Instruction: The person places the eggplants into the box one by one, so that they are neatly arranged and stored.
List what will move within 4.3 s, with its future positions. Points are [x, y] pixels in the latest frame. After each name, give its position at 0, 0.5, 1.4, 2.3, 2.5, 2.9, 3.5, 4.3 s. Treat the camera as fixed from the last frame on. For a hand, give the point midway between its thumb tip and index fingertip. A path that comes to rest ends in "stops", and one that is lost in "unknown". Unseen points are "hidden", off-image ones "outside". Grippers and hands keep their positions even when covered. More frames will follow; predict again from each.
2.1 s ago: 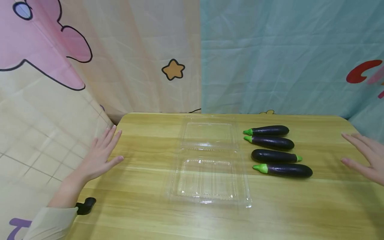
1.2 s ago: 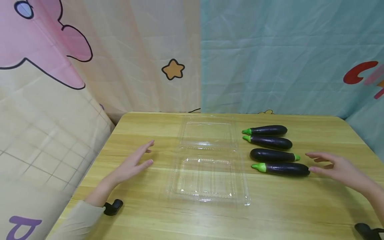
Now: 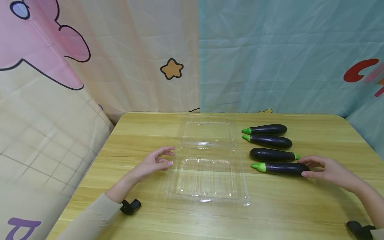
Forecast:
purple eggplant with green stem: [281, 169] [281, 169] [281, 167] [278, 159] [276, 158] [265, 153] [247, 152] [224, 152]
right hand: [301, 168] [301, 169] [301, 167] [300, 158] [298, 157] [286, 153] [265, 150] [242, 150]

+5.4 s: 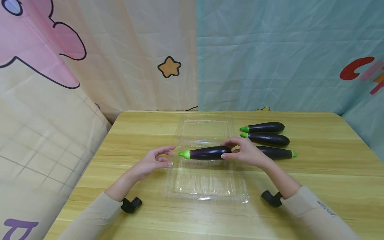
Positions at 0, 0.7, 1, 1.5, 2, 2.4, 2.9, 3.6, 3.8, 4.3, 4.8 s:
purple eggplant with green stem: [206, 153] [204, 158] [204, 159] stops
right hand: [220, 152] [215, 157] [215, 159] [215, 162] [215, 163] [215, 162] [217, 158] [232, 149] [239, 148] [259, 147] [274, 148]

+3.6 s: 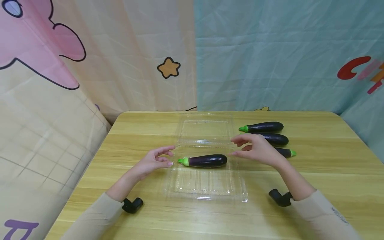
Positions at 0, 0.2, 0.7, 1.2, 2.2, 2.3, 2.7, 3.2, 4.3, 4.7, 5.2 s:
purple eggplant with green stem: [277, 151] [277, 151] [277, 151] [277, 151] [277, 151] [277, 151] [277, 151] [269, 148] [267, 149] stops
right hand: [231, 149] [238, 147] [259, 147] [273, 147] [283, 148] [282, 149] [281, 149] [280, 150] [278, 154] stops

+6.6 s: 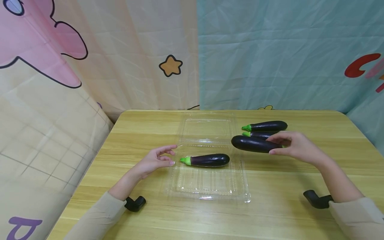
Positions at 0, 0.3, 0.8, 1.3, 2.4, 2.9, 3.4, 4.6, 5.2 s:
purple eggplant with green stem: [257, 145] [253, 146] [243, 148] [231, 152] [209, 163] [207, 167] [205, 169] stops
right hand: [268, 148] [264, 149] [253, 150] [240, 153] [217, 164] [213, 168] [212, 170] [214, 169] [231, 156]

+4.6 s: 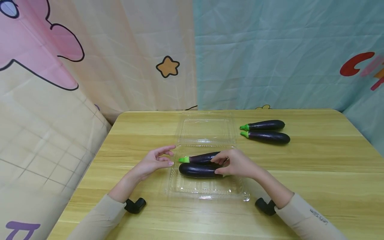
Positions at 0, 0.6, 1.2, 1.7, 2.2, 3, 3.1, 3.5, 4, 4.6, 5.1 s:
right hand: [213, 169] [229, 156] [254, 145] [269, 142] [282, 137] [287, 134] [286, 134] [284, 134] [280, 134] [279, 136] [279, 137]

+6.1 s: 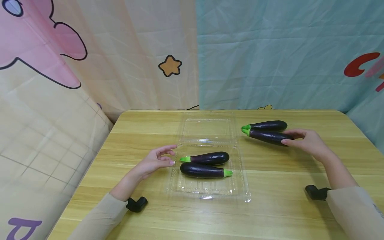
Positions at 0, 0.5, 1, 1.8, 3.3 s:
purple eggplant with green stem: [269, 137] [268, 137] [261, 137] [247, 141] [221, 159]
right hand: [284, 137] [283, 136] [277, 136] [263, 140] [235, 157]

